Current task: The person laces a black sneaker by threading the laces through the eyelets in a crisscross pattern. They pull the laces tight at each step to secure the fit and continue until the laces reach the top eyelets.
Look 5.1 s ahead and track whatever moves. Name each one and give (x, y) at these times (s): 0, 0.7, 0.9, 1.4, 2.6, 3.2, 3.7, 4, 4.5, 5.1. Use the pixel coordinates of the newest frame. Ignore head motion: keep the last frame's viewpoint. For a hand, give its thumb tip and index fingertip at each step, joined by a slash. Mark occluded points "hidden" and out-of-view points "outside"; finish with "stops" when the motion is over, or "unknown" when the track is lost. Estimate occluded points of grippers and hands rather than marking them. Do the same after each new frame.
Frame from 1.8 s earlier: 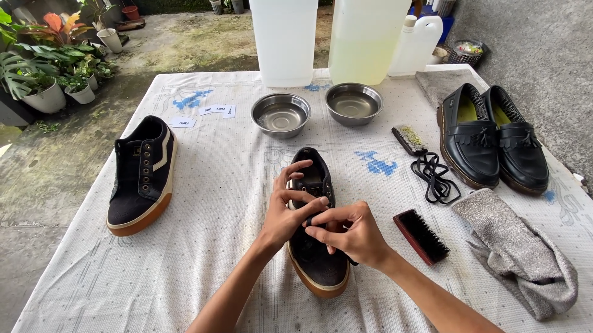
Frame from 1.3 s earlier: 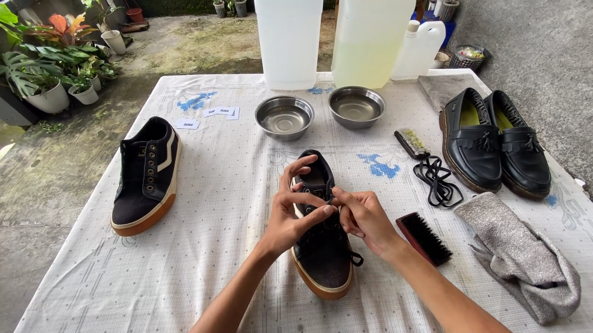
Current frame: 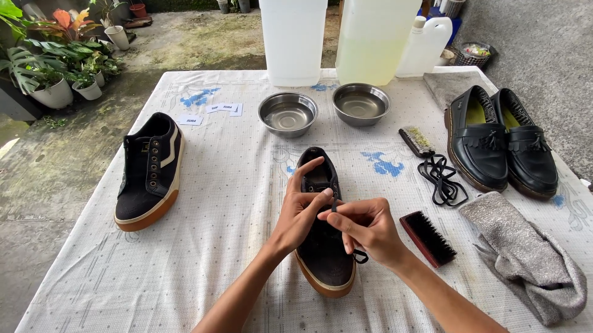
black shoelace: (332, 228) (333, 228) (334, 229) (339, 231) (353, 230) (355, 232) (353, 237) (352, 237) (351, 239) (358, 235)
left hand: (330, 192)/(343, 202) (330, 193)/(340, 200) (337, 206)/(344, 211) (340, 225)/(343, 232) (342, 211)/(340, 183) (337, 210)/(337, 185) (337, 211)/(337, 186) (337, 212)/(337, 186) (334, 225)/(334, 185) (352, 241)/(344, 233)
right hand: (327, 216)/(320, 214) (341, 185)/(331, 208) (340, 186)/(332, 201) (335, 195)/(335, 201) (348, 196)/(349, 204) (358, 194)/(361, 202) (349, 193)/(359, 204) (335, 193)/(339, 201) (360, 176)/(361, 181) (373, 168)/(377, 175)

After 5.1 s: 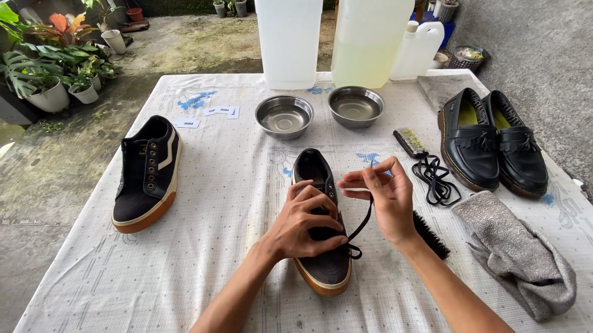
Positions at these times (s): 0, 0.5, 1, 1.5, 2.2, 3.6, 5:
black shoelace: (353, 233) (346, 226) (310, 199) (303, 194) (302, 200) (309, 203) (308, 217)
left hand: (348, 240)/(339, 232) (339, 227)/(335, 225) (259, 160)/(266, 162) (269, 162)/(272, 163) (284, 174)/(275, 175) (296, 195)/(295, 192) (319, 233)/(315, 203)
right hand: (367, 168)/(371, 174) (398, 156)/(395, 161) (354, 174)/(355, 178) (319, 211)/(325, 204) (314, 215)/(319, 214) stops

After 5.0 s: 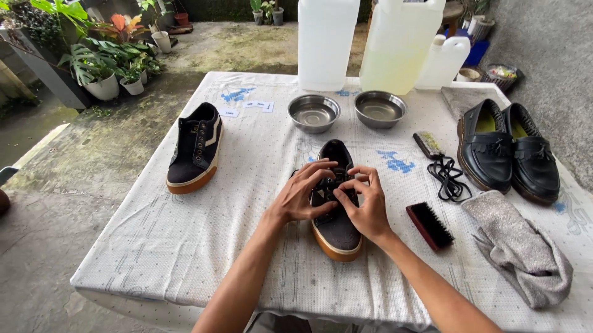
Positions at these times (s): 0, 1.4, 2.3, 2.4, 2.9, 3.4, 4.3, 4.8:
left hand: (338, 205)/(336, 179) (333, 196)/(332, 180) (335, 188)/(331, 191) (334, 189)/(329, 193) (337, 195)/(333, 198) (346, 198)/(346, 204) (334, 190)/(332, 191) (337, 191)/(335, 192)
right hand: (335, 190)/(339, 193) (335, 187)/(336, 190) (335, 188)/(338, 191) (333, 191)/(337, 194) (345, 182)/(336, 193) (339, 191)/(338, 198) (345, 203)/(348, 206) (339, 193)/(346, 206)

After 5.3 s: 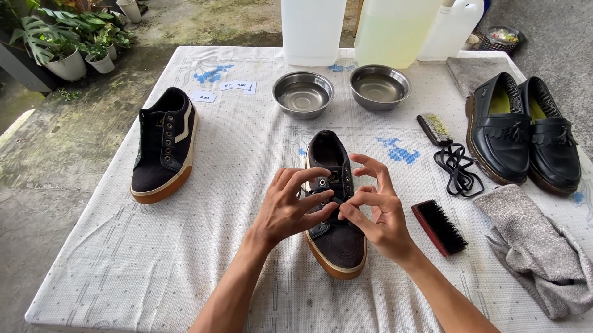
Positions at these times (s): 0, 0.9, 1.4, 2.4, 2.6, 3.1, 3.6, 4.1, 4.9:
black shoelace: (335, 205) (335, 203) (340, 205) (342, 209) (343, 211) (338, 208) (344, 211) (340, 213) (346, 211)
left hand: (334, 198)/(330, 196) (332, 199)/(332, 201) (327, 194)/(330, 192) (333, 197)/(332, 193) (328, 197)/(329, 194) (322, 185)/(314, 184) (340, 236)/(329, 222) (332, 197)/(327, 196) (343, 201)/(352, 195)
right hand: (341, 207)/(341, 219) (338, 211)/(341, 218) (362, 215)/(356, 224) (349, 207)/(348, 225) (353, 210)/(352, 230) (355, 196)/(363, 219) (356, 181)/(358, 199) (350, 196)/(356, 203) (345, 210)/(348, 216)

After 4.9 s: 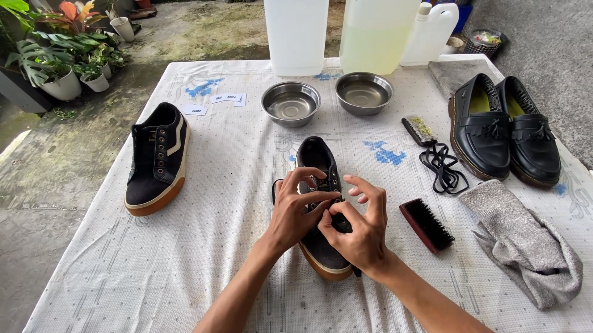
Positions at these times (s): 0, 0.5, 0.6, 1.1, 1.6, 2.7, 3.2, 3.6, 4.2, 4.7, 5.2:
black shoelace: (333, 212) (335, 210) (333, 211) (339, 215) (324, 218) (341, 213) (338, 224) (343, 222) (356, 229) (339, 227) (329, 209)
left hand: (330, 203)/(338, 196) (326, 194)/(334, 195) (327, 201)/(330, 206) (319, 198)/(328, 204) (328, 197)/(331, 194) (330, 194)/(330, 176) (328, 196)/(338, 196) (341, 210)/(335, 217) (330, 224)/(308, 216) (315, 204)/(312, 210) (299, 190)/(294, 205)
right hand: (332, 210)/(334, 216) (324, 211)/(327, 205) (330, 209)/(321, 206) (344, 191)/(338, 189) (313, 245)/(306, 240) (334, 211)/(332, 209) (358, 229)/(349, 246) (343, 187)/(331, 197) (379, 162)/(375, 174) (330, 198)/(325, 188) (336, 202)/(343, 217)

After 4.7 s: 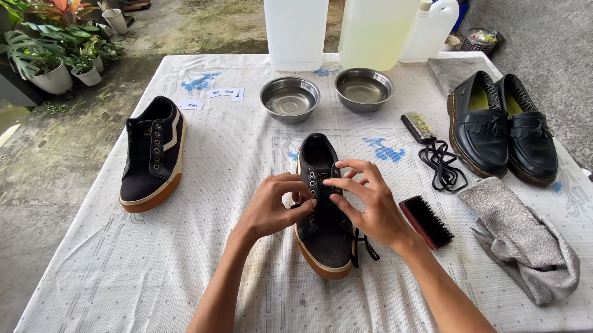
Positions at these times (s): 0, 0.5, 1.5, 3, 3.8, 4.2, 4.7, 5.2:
black shoelace: (340, 225) (330, 207) (330, 206) (323, 211) (329, 217) (329, 213) (321, 210) (315, 206)
left hand: (315, 202)/(312, 207) (300, 187)/(294, 203) (298, 172)/(301, 159) (327, 214)/(323, 208) (330, 214)/(323, 213) (329, 218)/(324, 215) (321, 184)/(321, 212) (312, 196)/(312, 201)
right hand: (331, 195)/(326, 185) (337, 199)/(343, 215) (362, 183)/(365, 175) (345, 183)/(355, 182) (331, 204)/(339, 223) (331, 207)/(331, 211) (322, 212)/(327, 212) (321, 216)/(315, 214)

